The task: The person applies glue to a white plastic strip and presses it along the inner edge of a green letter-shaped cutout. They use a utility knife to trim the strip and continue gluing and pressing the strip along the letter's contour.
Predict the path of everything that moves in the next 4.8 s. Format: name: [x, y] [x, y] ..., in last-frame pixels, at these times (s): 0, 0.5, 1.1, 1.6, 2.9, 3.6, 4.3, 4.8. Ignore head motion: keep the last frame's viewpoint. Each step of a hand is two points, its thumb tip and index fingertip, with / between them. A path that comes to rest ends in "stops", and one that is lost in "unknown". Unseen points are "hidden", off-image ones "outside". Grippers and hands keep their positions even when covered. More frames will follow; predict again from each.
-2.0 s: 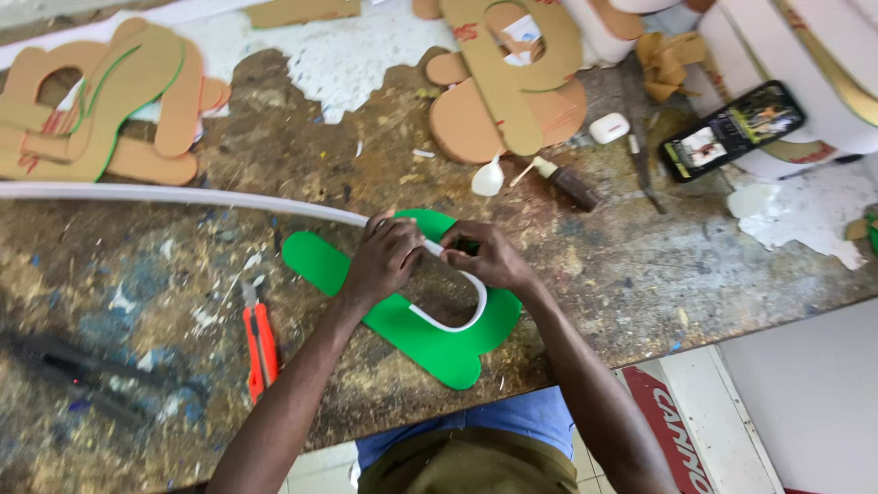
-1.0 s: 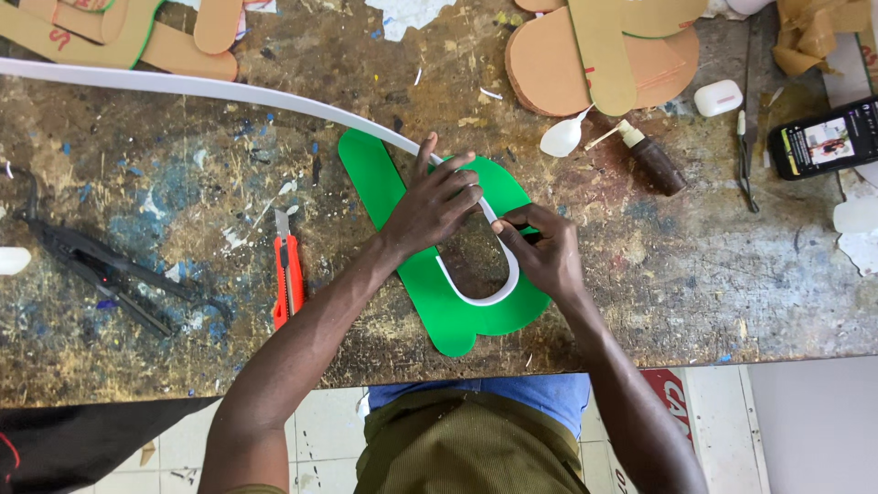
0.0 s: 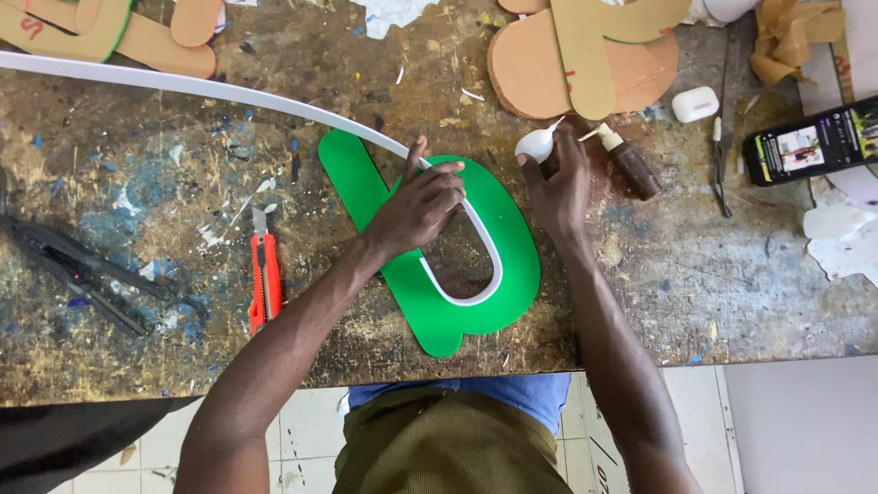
green letter-shaped cutout: [412, 279] [437, 264] [439, 229] [449, 196] [484, 291] [515, 273] [513, 284] [511, 263]
long white plastic strip: [313, 113] [330, 101] [356, 105] [361, 97] [367, 121] [398, 101] [395, 109] [405, 104]
small white glue bottle: [535, 145] [525, 132] [512, 139] [535, 145] [548, 164] [576, 159] [579, 155] [615, 147]
left hand: [466, 204]/[460, 201] [477, 185]/[470, 176] [471, 183]/[474, 176] [471, 161]/[479, 168] [526, 203]/[518, 198] [550, 194]/[546, 194] [550, 203]/[543, 201] [546, 195]/[544, 188]
right hand: [520, 157]/[539, 141] [508, 142]/[532, 140] [496, 146]/[532, 154] [516, 151]/[534, 131] [538, 178]/[551, 160] [561, 170]/[578, 157] [576, 164]/[578, 139] [619, 146]/[619, 136]

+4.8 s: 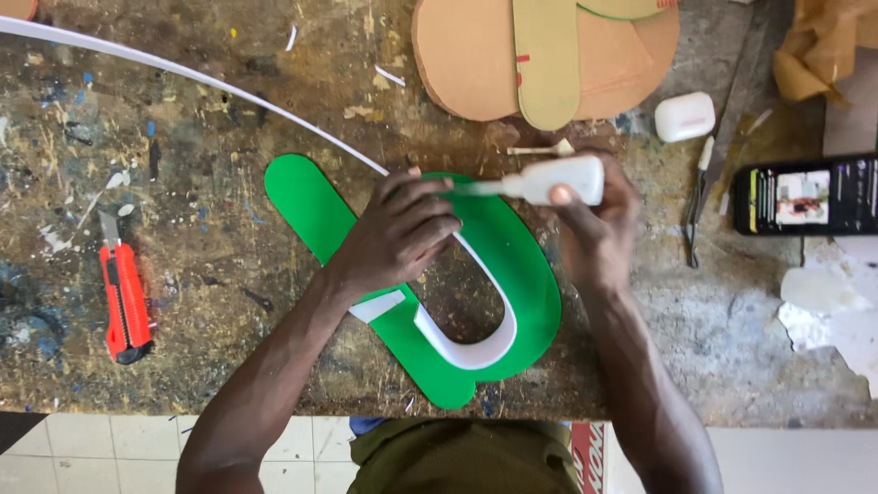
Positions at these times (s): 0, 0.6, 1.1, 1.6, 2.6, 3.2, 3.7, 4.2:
green letter-shaped cutout: [402, 322] [404, 306] [408, 303] [407, 304] [407, 303] [404, 311] [403, 317] [408, 324]
long white plastic strip: [261, 103] [277, 99] [287, 99] [286, 99] [287, 99] [275, 100] [250, 104] [230, 111]
small white glue bottle: [556, 181] [543, 220] [538, 217] [534, 217] [541, 217] [532, 203] [533, 182] [513, 177]
right hand: [556, 187]/[566, 163] [522, 223]/[536, 205] [522, 219]/[537, 199] [523, 222]/[536, 203] [520, 217]/[533, 203] [519, 208]/[532, 188] [508, 195]/[535, 161] [498, 189]/[536, 174]

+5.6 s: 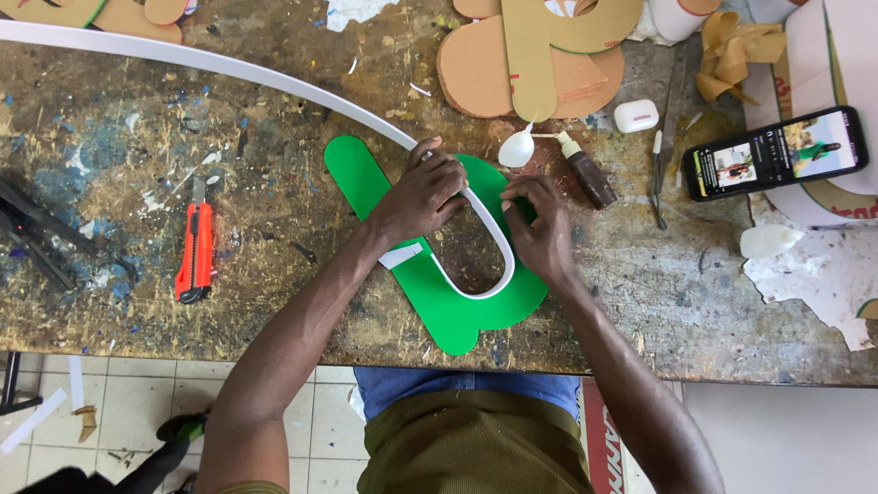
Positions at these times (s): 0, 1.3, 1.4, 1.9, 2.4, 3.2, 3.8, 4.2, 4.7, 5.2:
green letter-shaped cutout: [425, 277] [418, 274] [416, 274] [419, 280] [415, 263] [416, 267] [411, 266] [409, 264] [400, 257] [400, 257]
long white plastic strip: [316, 95] [317, 95] [313, 95] [311, 93] [312, 94] [317, 97] [326, 96] [314, 93] [294, 88] [272, 89]
orange utility knife: [196, 246] [196, 246] [196, 246] [196, 246] [196, 246] [196, 246] [196, 246] [196, 246] [196, 246] [242, 198]
left hand: [472, 201]/[460, 190] [429, 226]/[434, 209] [411, 252]/[410, 230] [412, 268]/[414, 268] [459, 208]/[467, 155] [474, 202]/[457, 192] [471, 201]/[455, 195] [407, 150]/[400, 123] [365, 160]/[355, 132] [245, 202]/[235, 180]
right hand: [506, 202]/[505, 196] [470, 201]/[485, 207] [468, 202]/[485, 209] [474, 199]/[488, 210] [473, 200]/[487, 208] [470, 199]/[483, 207] [478, 199]/[490, 214] [469, 201]/[480, 214] stops

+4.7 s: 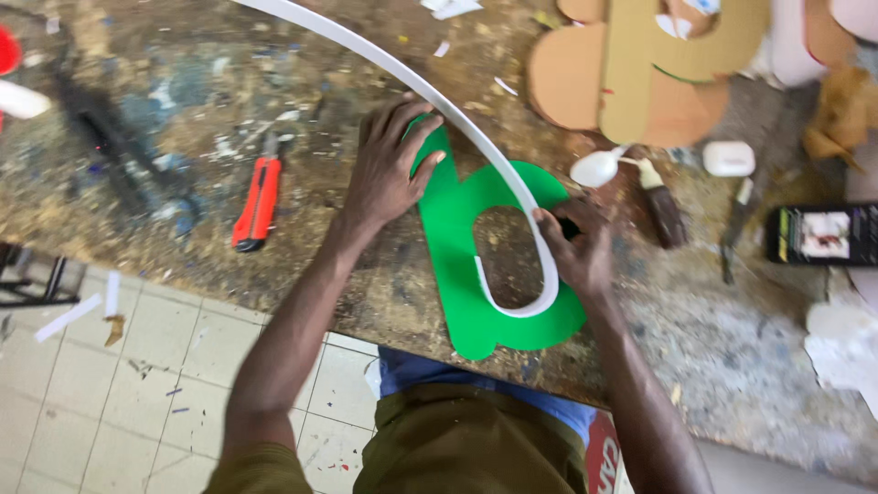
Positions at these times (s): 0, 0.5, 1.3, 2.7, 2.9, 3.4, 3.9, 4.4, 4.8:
green letter-shaped cutout: [457, 254] [453, 253] [469, 268] [455, 267] stops
long white plastic strip: [391, 65] [368, 61] [412, 82] [401, 90] [402, 91] [399, 113] [392, 121] stops
orange utility knife: [258, 198] [310, 164] [680, 120] [599, 94] stops
left hand: [445, 150]/[442, 121] [317, 168]/[314, 146] [717, 162]/[749, 161] [524, 217]/[519, 187] [530, 216]/[514, 191] [532, 217]/[515, 205] [535, 218]/[508, 218] [531, 221]/[514, 217] [526, 216]/[520, 220]

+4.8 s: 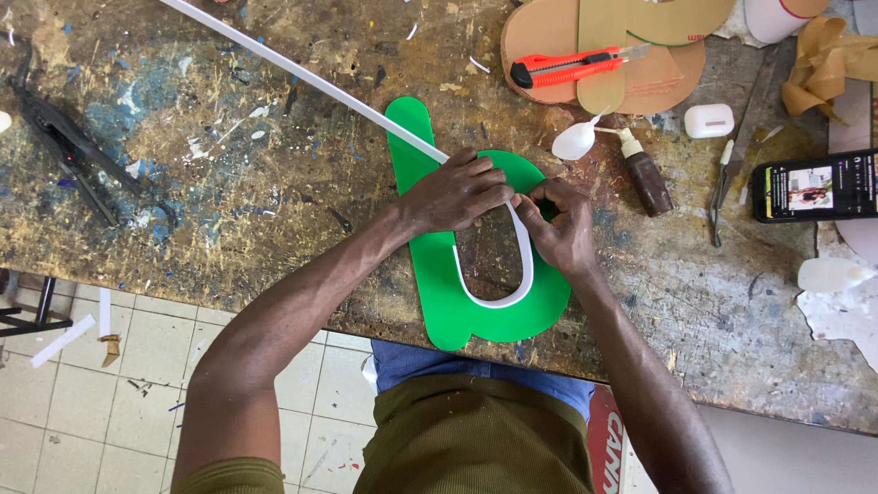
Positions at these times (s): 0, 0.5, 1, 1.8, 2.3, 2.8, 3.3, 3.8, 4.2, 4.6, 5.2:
left hand: [504, 194]/[499, 199] [503, 196]/[496, 199] [503, 194]/[492, 201] [508, 199]/[490, 200] [500, 196]/[492, 197] [502, 197]/[494, 196] [508, 199]/[504, 196] [501, 194]/[493, 173] [498, 192]/[496, 178] [504, 196]/[490, 185] [500, 195]/[485, 195]

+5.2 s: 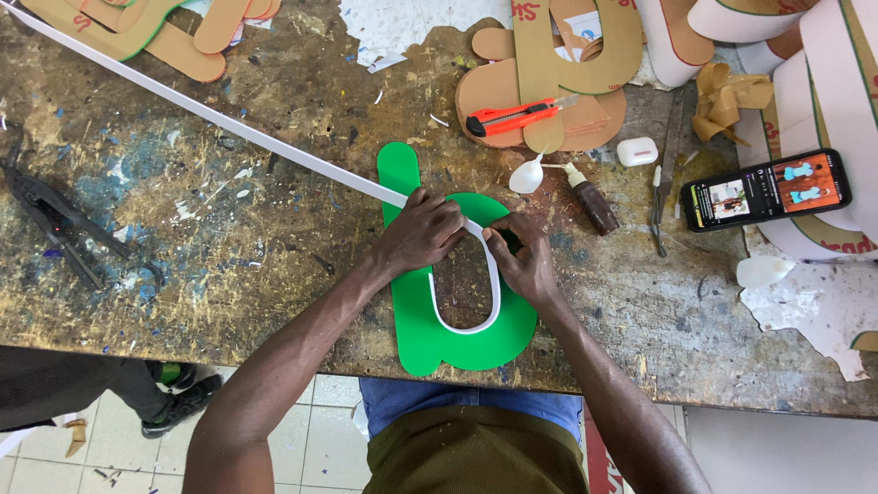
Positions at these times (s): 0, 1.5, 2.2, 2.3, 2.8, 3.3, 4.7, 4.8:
long white plastic strip: [332, 170] [323, 179] [328, 179] [330, 177] [325, 188] [326, 181] [332, 184] [333, 182]

